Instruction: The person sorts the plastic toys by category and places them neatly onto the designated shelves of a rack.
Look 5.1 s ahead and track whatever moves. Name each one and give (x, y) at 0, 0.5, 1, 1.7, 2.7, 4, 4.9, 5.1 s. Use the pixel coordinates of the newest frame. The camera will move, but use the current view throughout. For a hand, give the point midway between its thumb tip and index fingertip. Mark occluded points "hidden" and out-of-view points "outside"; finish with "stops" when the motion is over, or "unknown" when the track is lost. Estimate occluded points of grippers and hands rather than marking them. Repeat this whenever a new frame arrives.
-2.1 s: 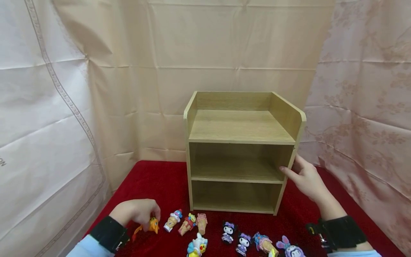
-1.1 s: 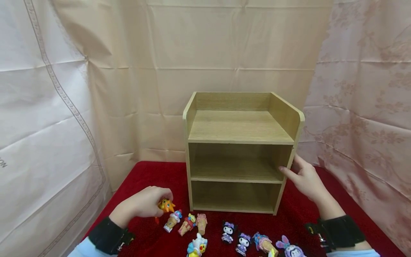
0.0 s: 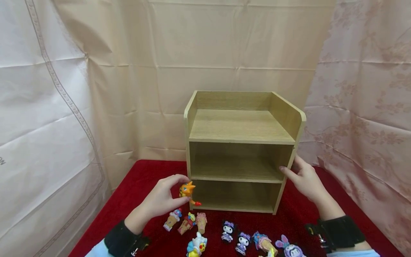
orange-hooded Pikachu figure: (187, 191) (193, 184) (196, 172) (204, 161) (206, 128) (217, 120) stops
left hand: (190, 191) (196, 185) (198, 174) (206, 163) (210, 127) (221, 117) (218, 121) (218, 119)

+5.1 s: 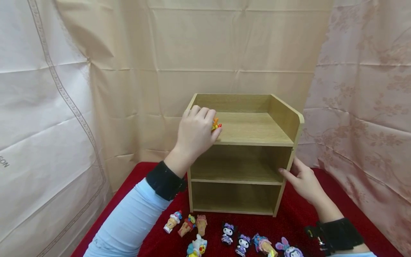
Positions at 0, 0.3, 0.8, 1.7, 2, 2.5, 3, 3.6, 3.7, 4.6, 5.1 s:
orange-hooded Pikachu figure: (216, 125) (214, 127) (214, 127) (211, 126) (209, 127) stops
left hand: (217, 121) (214, 123) (213, 124) (210, 124) (208, 124) (208, 124) (207, 123) (194, 130) (192, 133) (191, 156) (190, 159)
right hand: (282, 160) (282, 160) (282, 159) (282, 160) (282, 160) (282, 160) (282, 160) (285, 160) (288, 159) (287, 164) (255, 179)

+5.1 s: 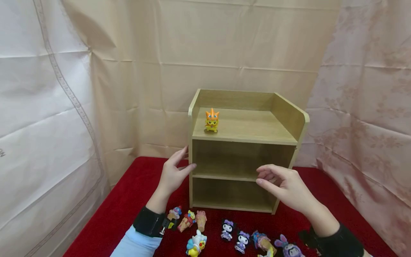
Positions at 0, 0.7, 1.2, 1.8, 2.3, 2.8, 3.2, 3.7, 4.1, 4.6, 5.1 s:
white-hooded Pikachu figure: (196, 244) (196, 244) (196, 244) (196, 244) (196, 244) (196, 243) (196, 244) (196, 244) (196, 244) (203, 239) (208, 229)
right hand: (258, 177) (229, 198) (212, 217) (203, 238) (199, 239) (196, 238) (196, 239) (197, 245) (197, 242) (201, 238) (205, 229)

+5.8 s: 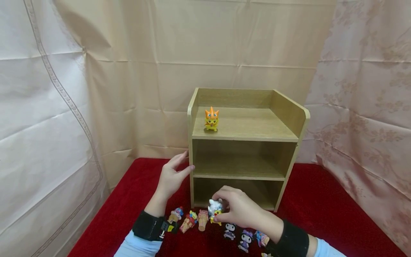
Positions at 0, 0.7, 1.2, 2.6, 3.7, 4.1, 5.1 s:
white-hooded Pikachu figure: (216, 211) (226, 187) (235, 175) (252, 135) (249, 121) (242, 121) (238, 120)
right hand: (213, 210) (225, 187) (233, 175) (253, 136) (247, 120) (242, 120) (236, 118)

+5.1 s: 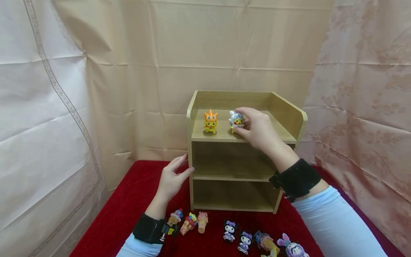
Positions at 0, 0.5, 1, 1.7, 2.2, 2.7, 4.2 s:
right hand: (235, 120) (234, 120) (234, 120) (245, 122) (252, 136) (251, 165) (263, 222)

